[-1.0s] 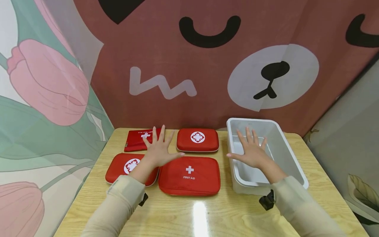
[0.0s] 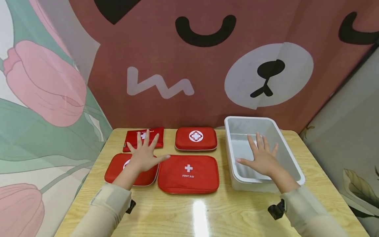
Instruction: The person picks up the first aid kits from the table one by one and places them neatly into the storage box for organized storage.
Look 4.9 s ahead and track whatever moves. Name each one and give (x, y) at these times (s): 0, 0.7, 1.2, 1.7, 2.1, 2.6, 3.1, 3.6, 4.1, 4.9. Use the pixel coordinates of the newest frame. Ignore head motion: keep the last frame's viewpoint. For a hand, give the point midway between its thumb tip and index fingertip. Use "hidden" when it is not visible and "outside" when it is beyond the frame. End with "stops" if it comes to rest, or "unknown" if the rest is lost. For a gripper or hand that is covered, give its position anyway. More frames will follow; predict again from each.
left hand: (165, 145) (155, 150) (151, 153) (148, 155) (144, 157) (137, 159) (130, 162) (125, 165) (119, 165) (113, 173)
right hand: (245, 147) (250, 150) (256, 157) (264, 160) (272, 161) (277, 163) (281, 166) (284, 167) (286, 168) (290, 170)

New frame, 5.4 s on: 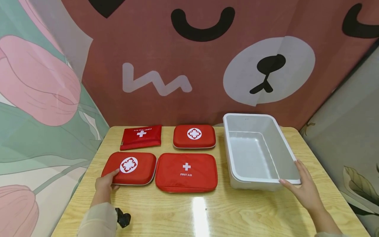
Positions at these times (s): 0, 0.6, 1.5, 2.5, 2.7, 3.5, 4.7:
large red hard-shell first aid case: (129, 167) (128, 167) (125, 161) (133, 153) (138, 152) (151, 148) (171, 145)
left hand: (112, 174) (112, 174) (105, 167) (115, 158) (120, 155) (134, 149) (153, 142)

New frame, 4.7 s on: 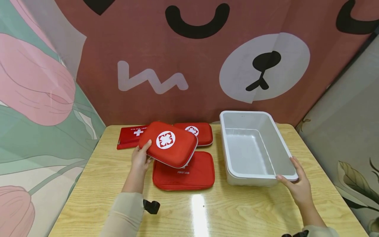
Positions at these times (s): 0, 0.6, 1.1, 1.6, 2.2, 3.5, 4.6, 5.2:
large red hard-shell first aid case: (168, 143) (178, 142) (187, 143) (199, 141) (209, 140) (228, 138) (245, 139) (252, 142)
left hand: (150, 141) (159, 138) (168, 138) (180, 135) (188, 132) (206, 129) (226, 123) (235, 124)

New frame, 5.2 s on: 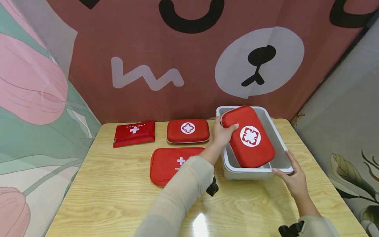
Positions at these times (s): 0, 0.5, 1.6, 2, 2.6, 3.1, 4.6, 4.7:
large red hard-shell first aid case: (248, 136) (250, 140) (251, 148) (250, 151) (248, 149) (247, 148) (240, 151) (240, 151)
left hand: (232, 119) (237, 122) (246, 131) (247, 132) (241, 130) (238, 131) (245, 139) (243, 138)

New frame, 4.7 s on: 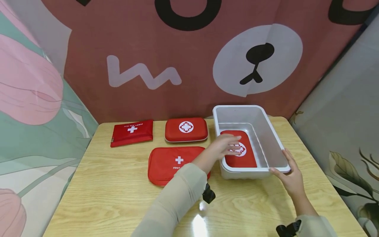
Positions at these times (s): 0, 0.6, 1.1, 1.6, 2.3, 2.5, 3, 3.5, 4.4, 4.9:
left hand: (241, 137) (223, 133) (202, 134) (189, 135) (169, 135) (167, 137) (161, 140) (161, 145) (160, 151) (160, 157)

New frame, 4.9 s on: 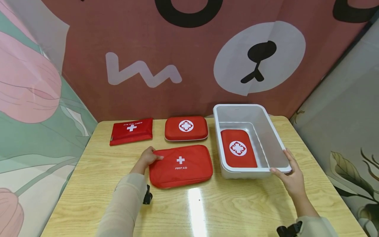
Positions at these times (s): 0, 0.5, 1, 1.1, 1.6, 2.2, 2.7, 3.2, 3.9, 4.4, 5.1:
large red soft first aid pouch: (181, 166) (184, 168) (184, 169) (186, 170) (186, 171) (186, 168) (183, 164) (183, 154) (182, 142) (182, 133) (190, 125)
left hand: (160, 156) (163, 159) (162, 160) (162, 162) (163, 163) (162, 159) (159, 158) (157, 153) (156, 147) (157, 141) (164, 135)

